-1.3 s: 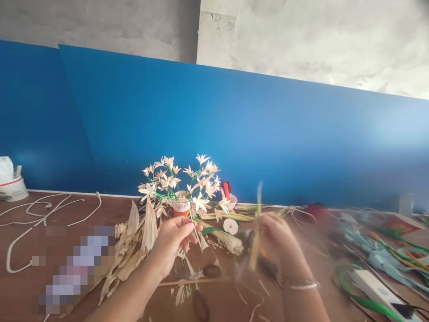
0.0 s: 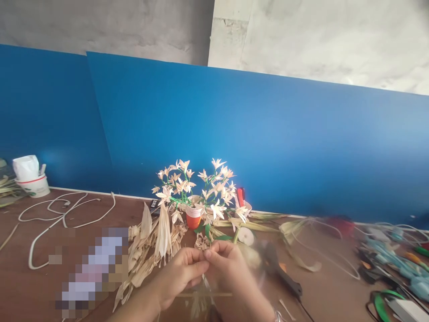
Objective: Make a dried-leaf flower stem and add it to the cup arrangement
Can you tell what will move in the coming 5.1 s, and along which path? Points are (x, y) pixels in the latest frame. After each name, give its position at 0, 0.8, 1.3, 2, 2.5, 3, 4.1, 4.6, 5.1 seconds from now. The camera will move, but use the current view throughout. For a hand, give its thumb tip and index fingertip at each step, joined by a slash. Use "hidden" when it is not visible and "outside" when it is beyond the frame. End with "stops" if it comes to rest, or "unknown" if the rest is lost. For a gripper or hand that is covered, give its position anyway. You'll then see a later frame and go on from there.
thin dried-leaf stem strip: (206, 255) (212, 241) (200, 253) (205, 262) (206, 262) (205, 253) stops
left hand: (214, 260)/(213, 273) (207, 253)/(203, 252) (208, 258)/(198, 265) (200, 265)/(205, 271) (202, 262)/(209, 269) (202, 257)/(205, 257) (205, 245)/(202, 253) (204, 243)/(200, 252) (207, 249)/(203, 255)
right hand: (206, 250)/(211, 260) (215, 235)/(223, 249) (199, 271)/(197, 274) (202, 266)/(212, 268) (204, 269)/(211, 264) (206, 259)/(206, 263) (206, 255)/(209, 256) (210, 255)/(207, 257) (203, 256)/(201, 256)

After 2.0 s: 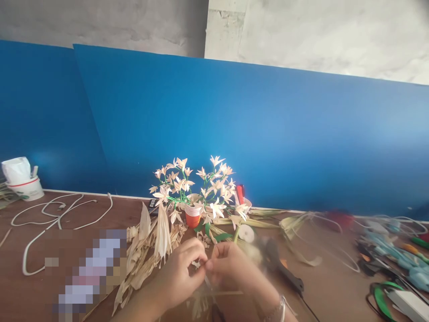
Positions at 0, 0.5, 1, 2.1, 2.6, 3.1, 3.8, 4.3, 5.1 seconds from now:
thin dried-leaf stem strip: (205, 262) (206, 261) (205, 252) (206, 250) (205, 250) (204, 252) (207, 250) (208, 255) (203, 248)
left hand: (201, 265)/(206, 271) (203, 262)/(210, 269) (203, 257)/(206, 256) (205, 245)/(202, 253) (204, 243)/(200, 252) (207, 249)/(203, 255) (198, 247)/(200, 236) (202, 255)/(206, 262) (202, 243)/(204, 249)
right hand: (203, 266)/(213, 267) (205, 269)/(211, 263) (207, 258)/(207, 263) (206, 254)/(210, 255) (211, 254)/(208, 257) (203, 256)/(202, 255) (213, 254)/(213, 257) (216, 261)/(211, 265) (204, 253)/(206, 261)

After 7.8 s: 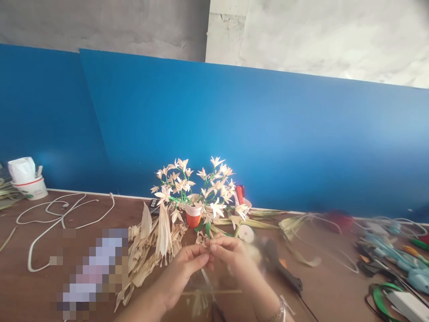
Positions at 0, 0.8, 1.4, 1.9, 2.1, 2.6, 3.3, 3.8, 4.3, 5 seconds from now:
thin dried-leaf stem strip: (209, 250) (212, 257) (208, 259) (207, 259) (208, 255) (208, 252) (208, 248) (210, 250) (208, 251) (205, 248)
black hot glue gun: (278, 265) (278, 265) (278, 265) (278, 265) (278, 265) (278, 265) (278, 265) (278, 265) (274, 259) (242, 264)
left hand: (210, 254)/(212, 261) (215, 261)/(210, 272) (215, 260)/(211, 265) (215, 262)/(208, 267) (215, 258)/(207, 268) (214, 256)/(213, 262) (212, 252)/(217, 253) (212, 257)/(212, 262) (209, 253)/(210, 258) (206, 250)/(208, 257)
right hand: (209, 245)/(209, 254) (211, 245)/(215, 252) (205, 252)/(214, 259) (203, 252)/(213, 259) (208, 245)/(215, 254) (209, 249)/(208, 249) (210, 243)/(215, 252) (209, 241)/(213, 254) (286, 270)/(277, 254) (234, 269)/(235, 267)

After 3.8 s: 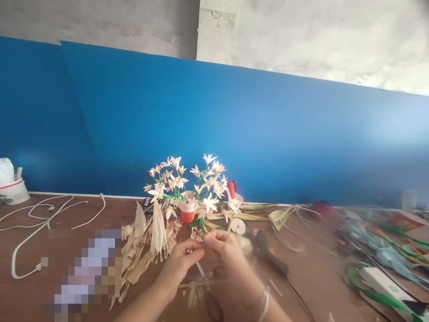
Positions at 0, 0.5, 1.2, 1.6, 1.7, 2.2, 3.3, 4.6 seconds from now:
thin dried-leaf stem strip: (204, 243) (203, 244) (200, 242) (196, 237) (196, 239) (194, 236) (198, 239) (207, 253)
black hot glue gun: (267, 253) (263, 248) (234, 253) (239, 246) (230, 250) (261, 249) (263, 252) (263, 252)
left hand: (206, 249)/(206, 254) (203, 246)/(204, 251) (201, 244)/(202, 250) (197, 238)/(198, 244) (197, 239)/(198, 245) (196, 237)/(197, 242) (199, 240)/(200, 242) (210, 257)/(207, 263)
right hand: (202, 234)/(207, 247) (275, 257)/(267, 243) (227, 259)/(228, 258) (240, 257)/(238, 253) (233, 260)/(231, 256) (271, 256)/(266, 247) (215, 260)/(212, 263) (206, 249)/(209, 256)

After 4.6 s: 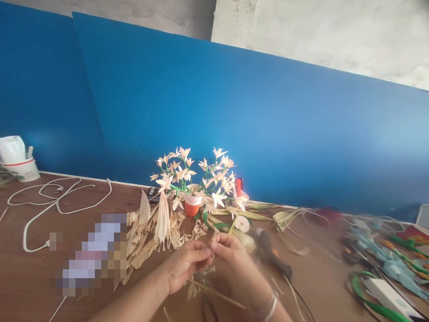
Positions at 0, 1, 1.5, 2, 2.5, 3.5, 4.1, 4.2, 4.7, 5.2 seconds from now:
black hot glue gun: (269, 252) (269, 252) (269, 252) (269, 252) (269, 252) (268, 251) (251, 253) (237, 256) (229, 261) (230, 261)
left hand: (214, 252)/(210, 258) (209, 245)/(213, 250) (211, 245)/(213, 244) (212, 246)/(212, 251) (212, 246)/(212, 255) stops
right hand: (211, 244)/(214, 250) (211, 237)/(212, 246) (214, 238)/(214, 247) (210, 238)/(212, 247) (210, 239)/(211, 249) (278, 261)/(271, 245) (242, 257)/(244, 259) (228, 261)/(233, 268) (219, 261)/(224, 270) (219, 262)/(224, 271)

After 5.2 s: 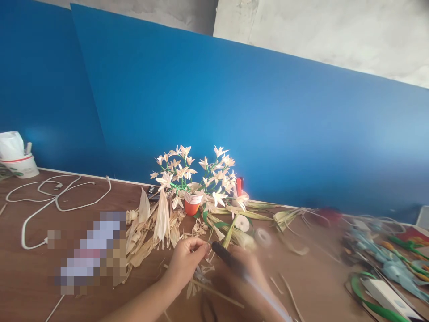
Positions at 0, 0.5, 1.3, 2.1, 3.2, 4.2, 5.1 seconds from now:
thin dried-leaf stem strip: (210, 243) (210, 244) (209, 243) (206, 238) (196, 225) (199, 232) (202, 235)
black hot glue gun: (229, 260) (230, 260) (228, 261) (261, 242) (272, 250) stops
left hand: (209, 243)/(210, 255) (210, 243)/(210, 256) (207, 244)/(207, 257) (206, 240)/(206, 252) (196, 225)/(197, 232) (199, 231)/(200, 240) (201, 236)/(201, 247)
right hand: (219, 261)/(223, 270) (217, 263)/(221, 268) (216, 265)/(223, 272) (254, 248)/(252, 247) (190, 245)/(183, 244) (212, 227)/(207, 223) (213, 231)/(206, 231)

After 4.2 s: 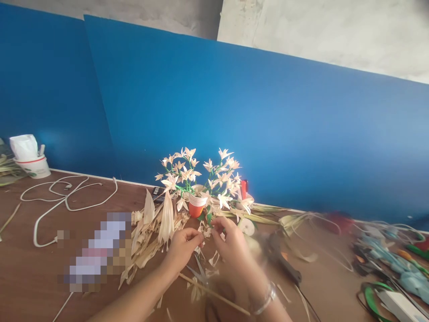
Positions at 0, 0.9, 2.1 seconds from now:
right hand: (217, 230)/(211, 226) (217, 234)/(211, 234) (217, 234)/(212, 236)

